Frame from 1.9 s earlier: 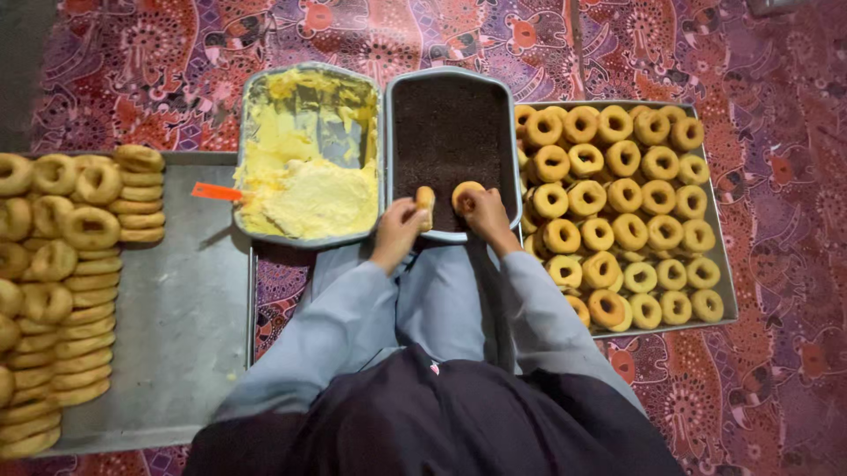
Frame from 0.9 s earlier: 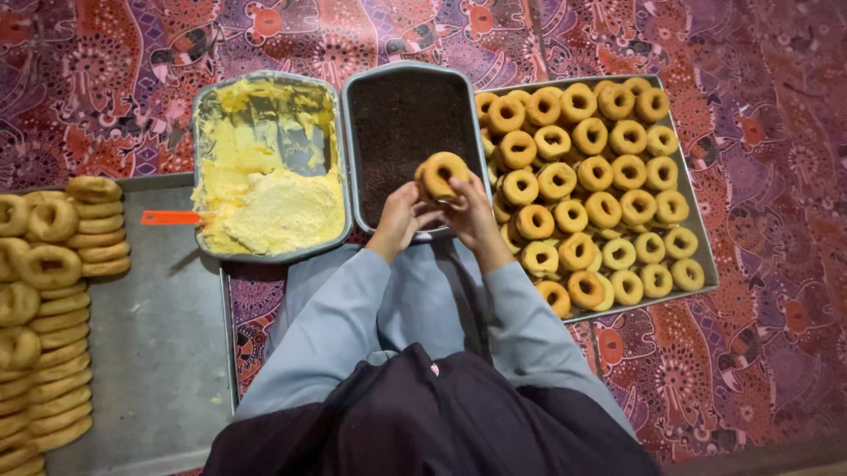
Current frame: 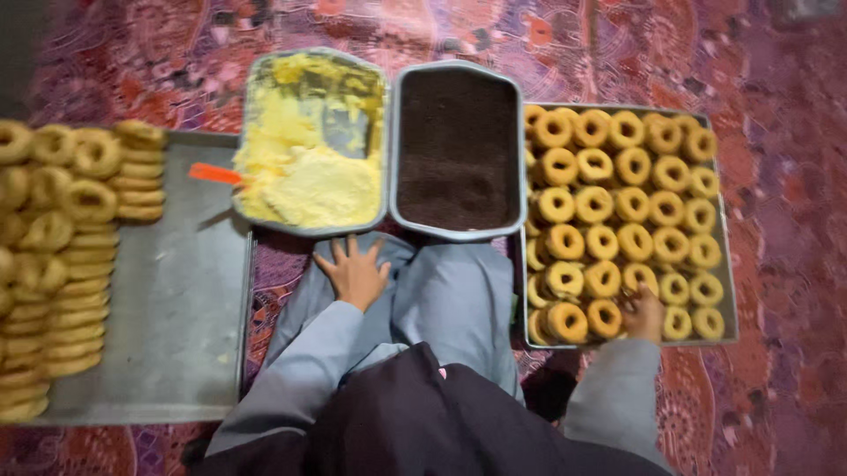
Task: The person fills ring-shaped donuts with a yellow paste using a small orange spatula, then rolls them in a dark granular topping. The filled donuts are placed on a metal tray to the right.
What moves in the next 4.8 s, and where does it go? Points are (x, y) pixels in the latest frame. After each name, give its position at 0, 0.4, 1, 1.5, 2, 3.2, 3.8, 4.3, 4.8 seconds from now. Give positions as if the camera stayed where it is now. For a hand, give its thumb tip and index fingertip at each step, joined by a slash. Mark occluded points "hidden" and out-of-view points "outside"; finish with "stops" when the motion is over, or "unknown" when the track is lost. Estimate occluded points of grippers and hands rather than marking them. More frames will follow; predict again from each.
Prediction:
ring donut: hidden hidden (162, 340) (309, 307) (298, 292) (286, 260) (275, 258) (276, 260) (276, 253)
ring donut: hidden hidden (162, 319) (327, 288) (282, 285) (278, 228) (267, 250) (268, 259) (297, 203)
left hand: (388, 267)/(380, 239) (182, 306)/(132, 312) (178, 317)/(148, 337) (314, 300)/(287, 277) (272, 282)/(303, 268) (257, 267)/(277, 249) (249, 259)/(276, 242) (250, 263)/(278, 244) (247, 263)/(268, 246)
right hand: (638, 274)/(635, 272) (658, 297)/(683, 300) (531, 245)/(547, 236) (331, 302)/(325, 276) (297, 321)/(280, 297) (289, 256)/(277, 241) (278, 269)/(269, 259) (280, 277)/(266, 268) (296, 226)/(288, 215)

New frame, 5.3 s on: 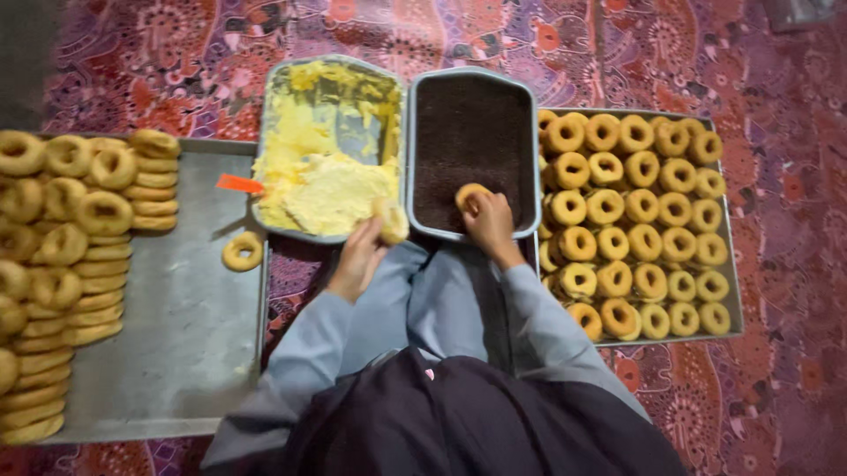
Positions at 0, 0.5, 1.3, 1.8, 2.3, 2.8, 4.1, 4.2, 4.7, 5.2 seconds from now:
ring donut: (389, 221) (457, 184) (565, 206) hidden hidden hidden hidden hidden hidden hidden
ring donut: (472, 200) (498, 202) (573, 206) (685, 292) (675, 287) stops
ring donut: (242, 251) (242, 251) (242, 251) (242, 251) (247, 263) (182, 221) (285, 279) (280, 278) (281, 267) (282, 264)
ring donut: hidden hidden hidden hidden hidden hidden (277, 280) (270, 276) (290, 213) (303, 211)
left hand: (376, 221)/(387, 213) (452, 188)/(448, 189) (475, 192)/(457, 162) (285, 255)/(267, 248) (245, 258)/(239, 271) (178, 210)/(156, 207) (264, 281)/(292, 259) (255, 275)/(280, 256) (244, 270)/(268, 260) (255, 271)/(270, 249)
right hand: (461, 210)/(465, 200) (524, 204)/(521, 192) (598, 214)/(589, 206) (706, 287)/(701, 283) (688, 280)/(696, 287) (614, 255)/(634, 253) (295, 304)/(284, 285) (288, 295)/(277, 275) (292, 237)/(285, 219) (305, 228)/(296, 211)

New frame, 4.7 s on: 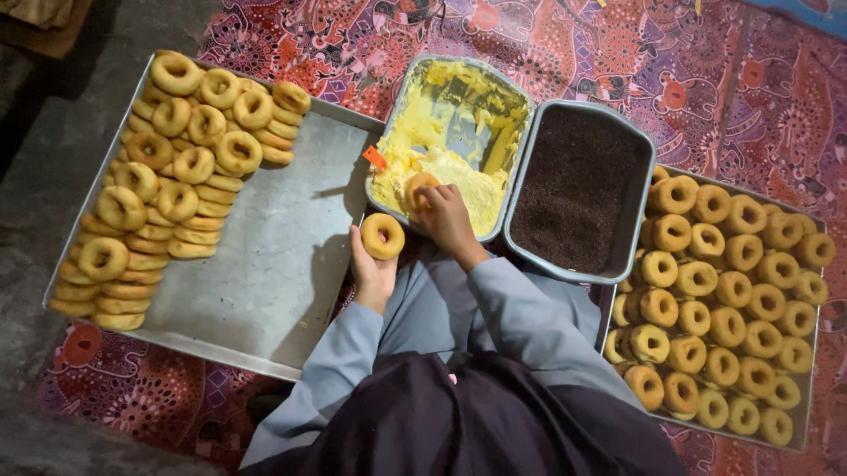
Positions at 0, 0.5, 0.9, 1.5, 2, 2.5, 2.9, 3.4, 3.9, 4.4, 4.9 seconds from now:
ring donut: (383, 237) (390, 236) (392, 236) (403, 240) (391, 244) (522, 232) (570, 211) (614, 208) (833, 396) hidden hidden
ring donut: (422, 190) (431, 194) (434, 194) (429, 246) (446, 204) (597, 216) (627, 220) (664, 213) outside (842, 398) (815, 396)
left hand: (349, 230)/(372, 227) (363, 234)/(382, 218) (367, 231)/(388, 221) (381, 232)/(401, 218) (368, 248)/(379, 226) (505, 228)/(508, 220) (557, 215)/(549, 217) (585, 208)/(594, 209) (491, 219)/(487, 199) (307, 238)/(294, 234) (230, 147)/(213, 154)
right hand: (416, 213)/(417, 194) (426, 208)/(424, 190) (426, 206)/(424, 189) (435, 260)/(426, 241) (435, 207)/(432, 193) (569, 225)/(577, 218) (622, 227)/(624, 216) (643, 222)/(638, 209) outside (821, 363)/(812, 356) (770, 337)/(780, 335)

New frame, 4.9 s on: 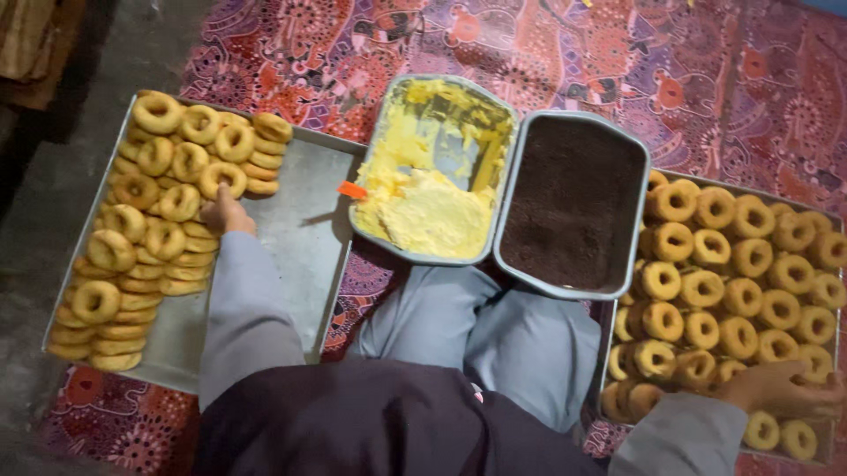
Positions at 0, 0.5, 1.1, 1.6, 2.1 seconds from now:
ring donut: (830, 413) (796, 414) stops
ring donut: (222, 181) (178, 223) (389, 278) (365, 254) (389, 215)
ring donut: (164, 239) (258, 257) (374, 278) (358, 255) (367, 249)
left hand: (219, 175)/(204, 182) (172, 213)/(136, 220) (366, 262)/(373, 257) (339, 243)/(365, 236) (344, 240)/(360, 230)
right hand: (780, 347)/(791, 345) (699, 320)/(723, 314) (403, 288)/(407, 270) (375, 275)/(369, 259) (383, 230)/(382, 212)

